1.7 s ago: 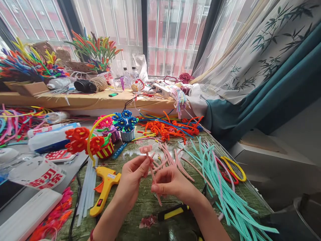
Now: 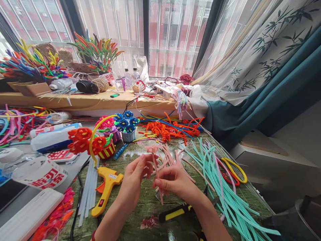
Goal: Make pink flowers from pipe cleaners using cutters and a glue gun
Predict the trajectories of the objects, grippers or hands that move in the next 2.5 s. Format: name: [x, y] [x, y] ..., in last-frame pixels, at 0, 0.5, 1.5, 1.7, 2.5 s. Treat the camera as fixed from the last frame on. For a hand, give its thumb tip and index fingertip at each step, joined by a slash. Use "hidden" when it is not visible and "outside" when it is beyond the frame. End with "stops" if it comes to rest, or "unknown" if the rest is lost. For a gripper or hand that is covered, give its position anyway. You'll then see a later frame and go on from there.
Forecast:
pink pipe cleaner flower: [152, 154] [151, 158] [165, 167] [164, 175] [176, 173]
left hand: [149, 156]/[156, 159] [156, 164]/[155, 163] [167, 168]/[171, 165] [167, 177]/[171, 178] [171, 174]/[173, 181]
right hand: [153, 183]/[153, 190] [152, 189]/[154, 193] [162, 176]/[165, 188] [165, 187]/[164, 197] [170, 181]/[164, 188]

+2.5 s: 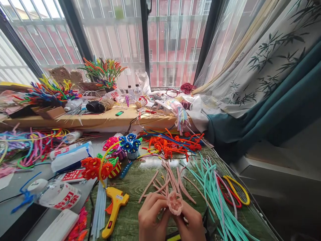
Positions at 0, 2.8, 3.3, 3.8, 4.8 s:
pink pipe cleaner flower: [175, 204] hidden hidden [145, 199] [145, 199]
pale yellow pipe cleaner: hidden [183, 121] [209, 148] [192, 207] [180, 195]
right hand: [170, 210]/[166, 214] [187, 129]/[185, 135] [231, 187]/[227, 196] [225, 230]/outside [189, 197]/[184, 197]

